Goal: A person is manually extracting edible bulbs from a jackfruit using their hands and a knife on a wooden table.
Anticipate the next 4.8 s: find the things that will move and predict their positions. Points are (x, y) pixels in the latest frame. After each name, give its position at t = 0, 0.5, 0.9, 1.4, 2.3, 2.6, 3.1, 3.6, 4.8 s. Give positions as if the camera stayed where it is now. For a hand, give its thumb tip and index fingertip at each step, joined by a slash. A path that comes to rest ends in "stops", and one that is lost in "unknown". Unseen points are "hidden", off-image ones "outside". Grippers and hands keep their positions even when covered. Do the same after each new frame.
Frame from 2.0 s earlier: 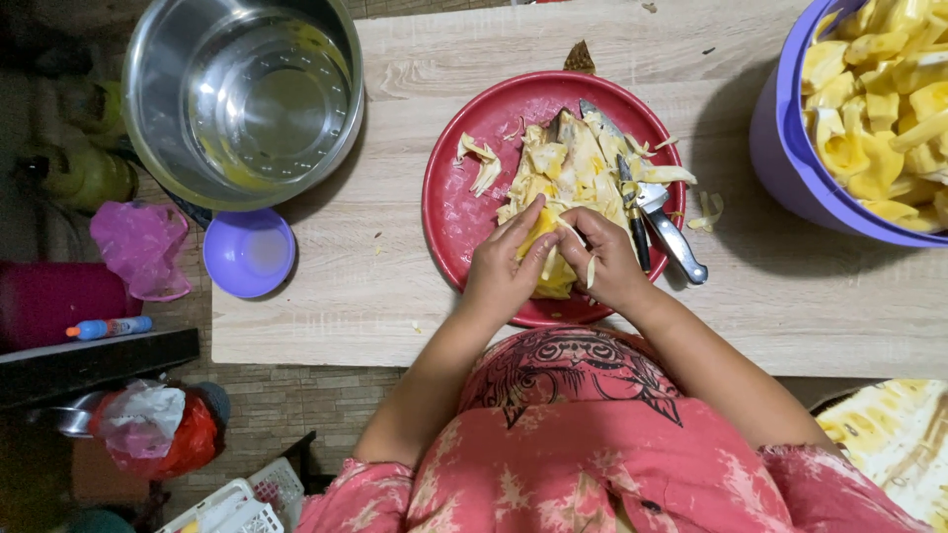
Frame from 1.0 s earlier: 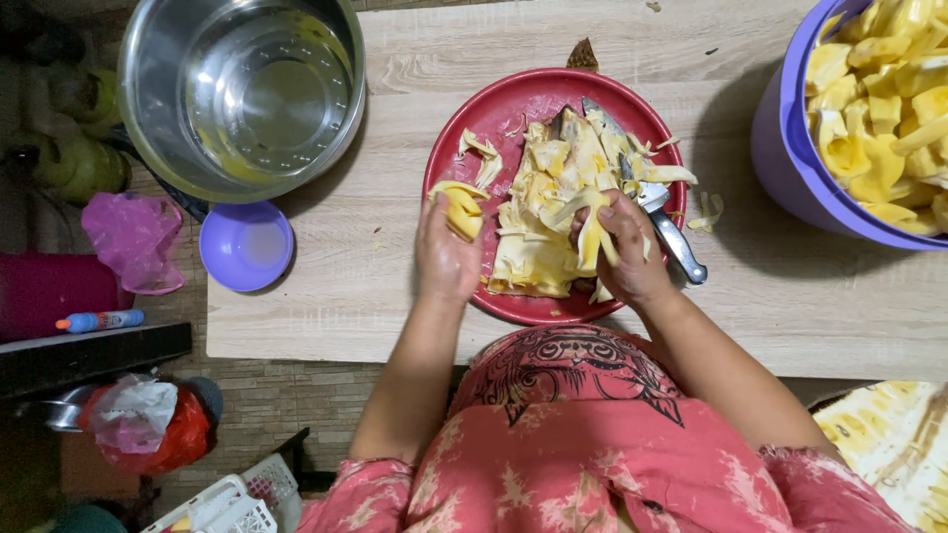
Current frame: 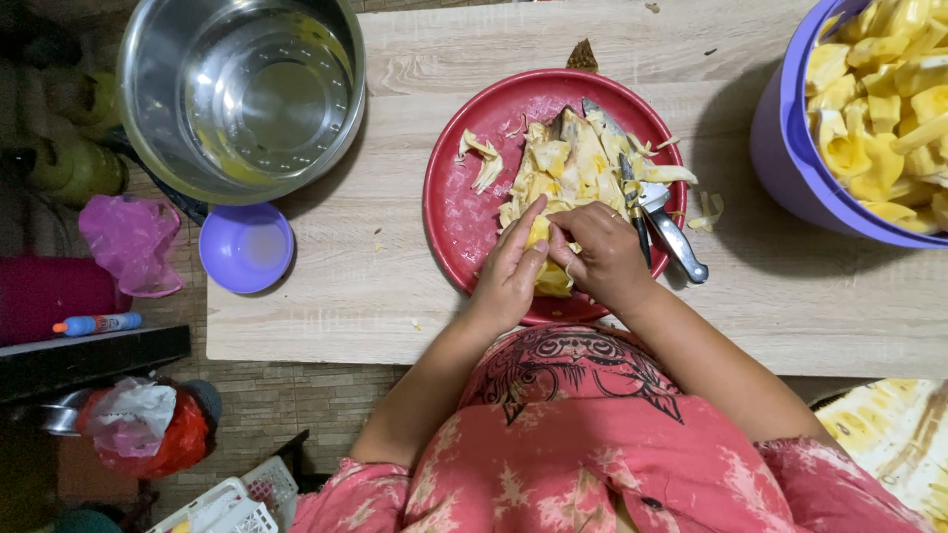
jackfruit section with rind and pale fibers: (569, 178) (569, 178) (569, 178) (569, 178) (569, 178) (569, 178) (572, 194) (565, 197) (562, 208)
yellow jackfruit bulb: (538, 232) (531, 244) (513, 238) (514, 228) (626, 236) hidden hidden hidden hidden
small sliver of jackfruit flesh: hidden hidden (570, 217) (673, 352) hidden hidden hidden hidden hidden
left hand: (540, 244)/(544, 196) (537, 230)/(536, 225) (503, 224)/(513, 204) (512, 229)/(510, 200) (586, 231)/(590, 228) (513, 218)/(506, 197) (522, 311)/(528, 272) (508, 265)/(512, 253) (503, 272)/(511, 259)
right hand: (547, 230)/(545, 222) (565, 219)/(565, 215) (582, 193)/(584, 189) (663, 335)/(678, 313) (628, 247)/(648, 213) outside (556, 286)/(556, 265) (546, 271)/(532, 251) (612, 254)/(612, 246)

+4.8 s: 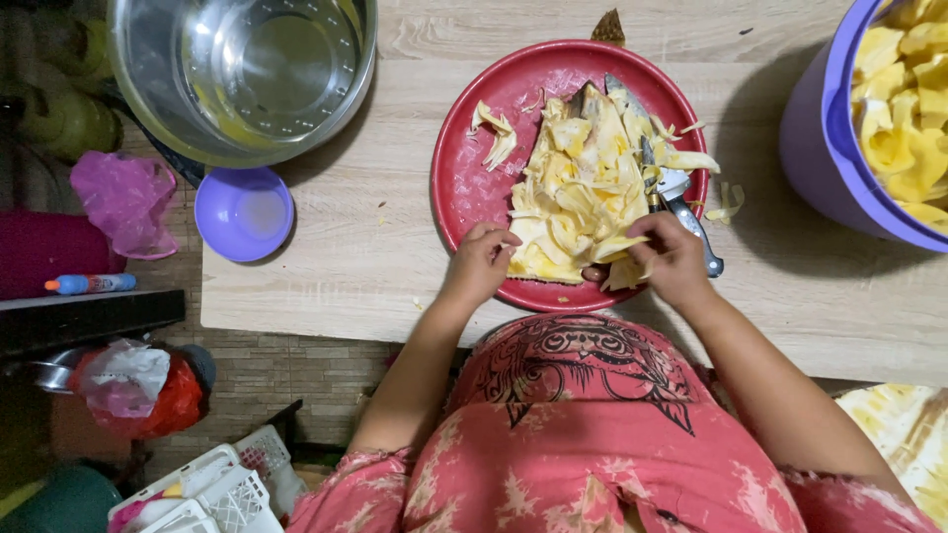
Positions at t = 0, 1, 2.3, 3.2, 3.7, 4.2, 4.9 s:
jackfruit section with rind and pale fibers: (581, 190) (602, 167) stops
thin yellow jackfruit bulb: (619, 246) (569, 235) (564, 242) (570, 247) (550, 234) (557, 214) (570, 228)
left hand: (511, 253)/(520, 240) (579, 247)/(573, 213) (552, 227)/(558, 212) (563, 231)/(570, 201) (525, 209)/(565, 193) (546, 230)/(546, 178) (566, 270)/(562, 179)
right hand: (624, 241)/(625, 233) (599, 224)/(597, 215) (582, 254)/(584, 228) (608, 237)/(605, 237) (627, 196)/(635, 192) (561, 245)/(564, 236) (571, 243)/(574, 239)

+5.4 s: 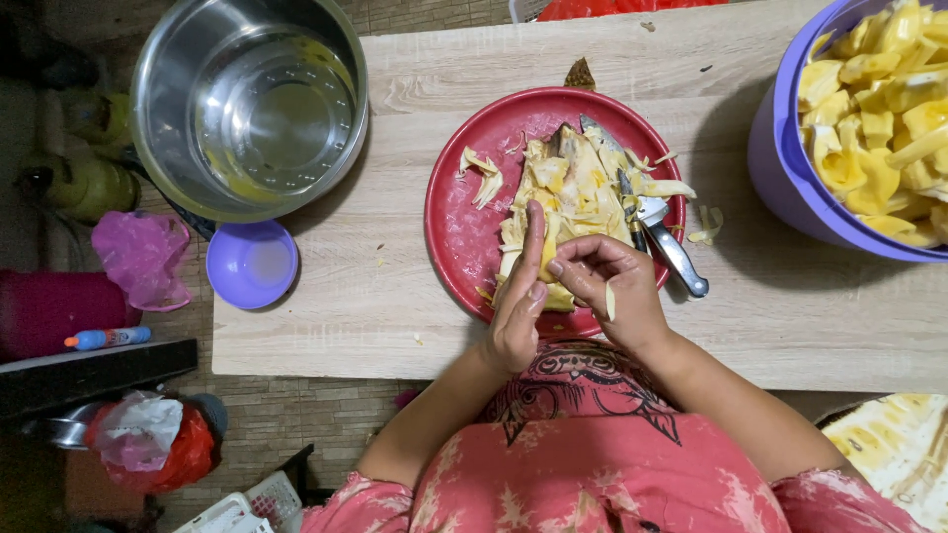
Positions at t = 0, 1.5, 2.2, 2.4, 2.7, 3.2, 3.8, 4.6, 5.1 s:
thin yellow jackfruit bulb: (550, 249) (531, 245) (501, 233) (541, 226) (821, 120) hidden hidden hidden hidden
left hand: (541, 280)/(539, 211) (539, 257)/(526, 214) (496, 235)/(485, 210) (531, 236)/(525, 212) (489, 289)/(492, 277) (511, 306)/(496, 295) (504, 308)/(501, 295) (515, 309)/(513, 294) (517, 310)/(517, 296)
right hand: (556, 260)/(560, 252) (582, 252)/(582, 249) (550, 236)/(564, 201) (543, 243)/(555, 205) (803, 141)/(822, 125) (545, 275)/(539, 265) (532, 278)/(521, 278) (529, 269)/(517, 258) (530, 296)/(510, 279)

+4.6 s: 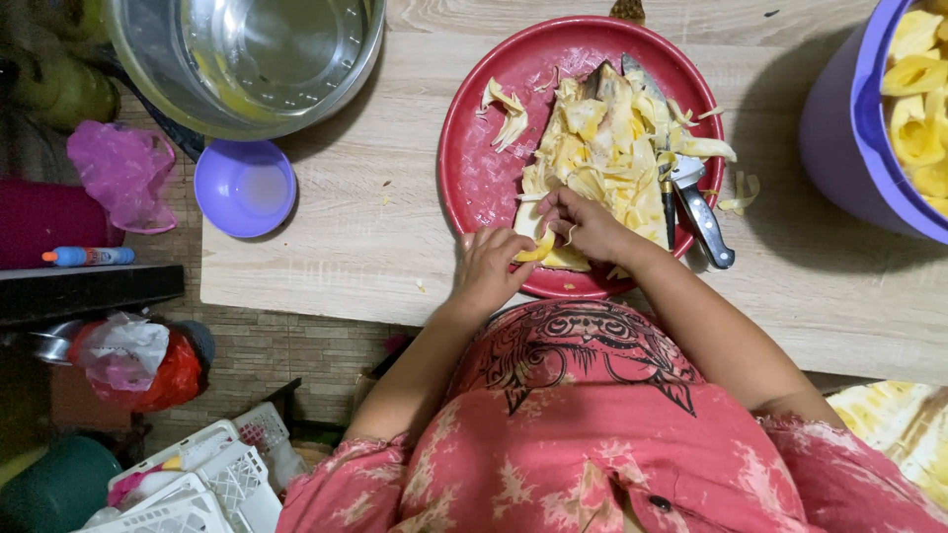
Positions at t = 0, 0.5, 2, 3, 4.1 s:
narrow strip of jackfruit flesh: (536, 247) (535, 257) (514, 258) hidden hidden
left hand: (532, 265)/(532, 249) (533, 266)/(535, 252) (521, 268)/(518, 253) (571, 199)/(560, 176) (577, 181)/(576, 169)
right hand: (549, 224)/(538, 211) (549, 253)/(531, 233) (533, 233)/(536, 228) (877, 114)/(888, 110) (588, 189)/(598, 177)

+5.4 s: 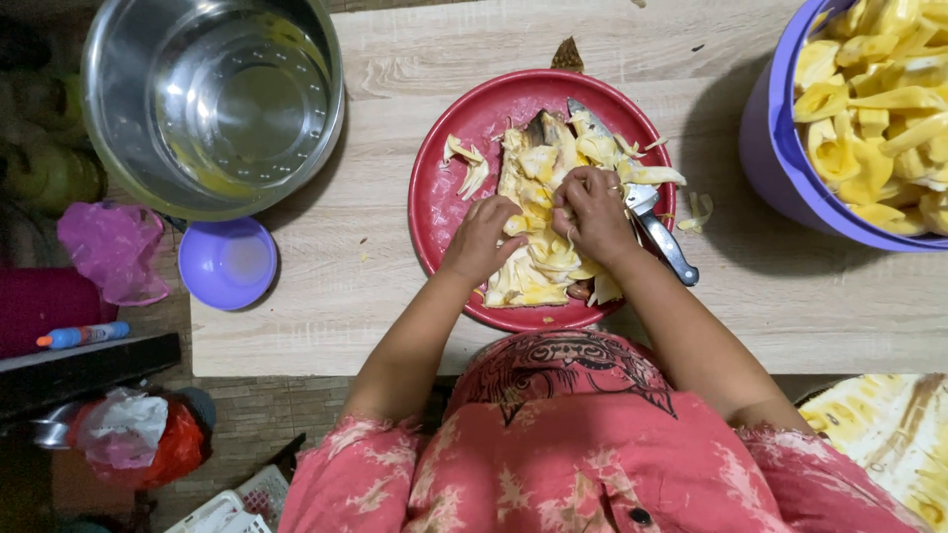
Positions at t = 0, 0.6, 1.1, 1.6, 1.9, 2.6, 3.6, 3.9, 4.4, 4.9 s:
jackfruit section with rind and pale fibers: (545, 210) (550, 197) (549, 201) (560, 209) (556, 206) (564, 216) (566, 223) (562, 223) (541, 210) (541, 210)
plump pale yellow jackfruit bulb: hidden hidden hidden hidden hidden hidden hidden hidden (592, 252) (490, 249)
left hand: (524, 240)/(521, 212) (509, 234)/(507, 214) (497, 227)/(499, 222) (491, 227)/(493, 226) (494, 229)/(504, 221) (497, 236)/(503, 221) (511, 248)/(510, 218) (510, 251)/(510, 221) (546, 276)/(550, 237) (503, 265)/(493, 246)
right hand: (554, 208)/(562, 199) (522, 235)/(525, 206) (522, 241)/(524, 219) (508, 223)/(508, 215) (506, 237)/(517, 228) (515, 226)/(519, 217) (539, 271)/(549, 261) (559, 290)/(575, 280) (633, 250)/(630, 251) (516, 264)/(523, 229)

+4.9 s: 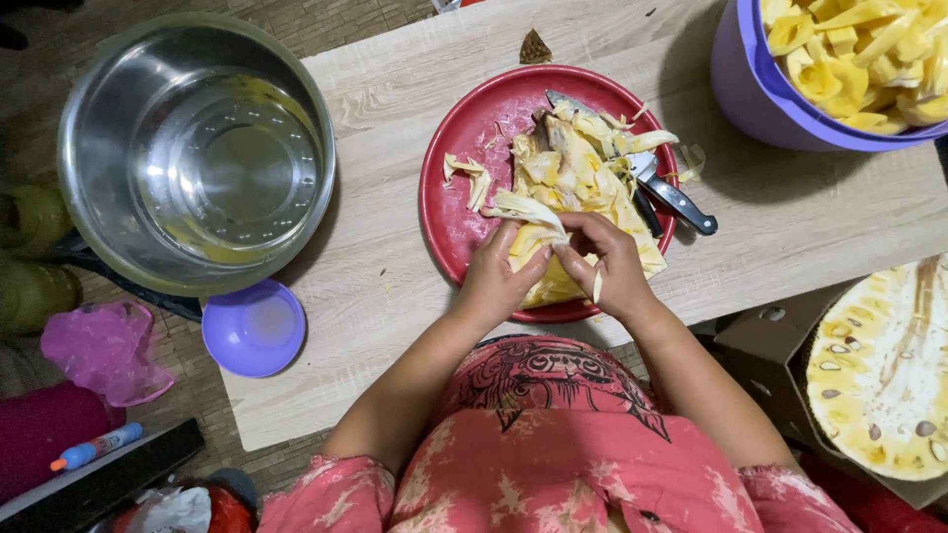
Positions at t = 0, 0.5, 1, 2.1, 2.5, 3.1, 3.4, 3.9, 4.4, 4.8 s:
plump pale yellow jackfruit bulb: (532, 241) (547, 242) (541, 213) (506, 217) (520, 224) (520, 222) (524, 225) (512, 223) (521, 228) (507, 249)
left hand: (550, 253)/(533, 238) (544, 264)/(542, 223) (526, 225)/(517, 190) (501, 209)/(490, 192) (498, 213)/(502, 198) (487, 213)/(495, 200) (504, 214)/(501, 201) (518, 225)/(498, 202) (534, 234)/(515, 208) (506, 243)/(514, 218)
right hand: (562, 249)/(559, 214) (566, 212)/(561, 230) (567, 219)/(570, 215) (529, 241)/(533, 207) (542, 229)/(542, 223) (538, 245)/(532, 238) (555, 231)/(553, 225) (542, 235)/(550, 210) (546, 226)/(543, 210) (566, 180)/(563, 158)

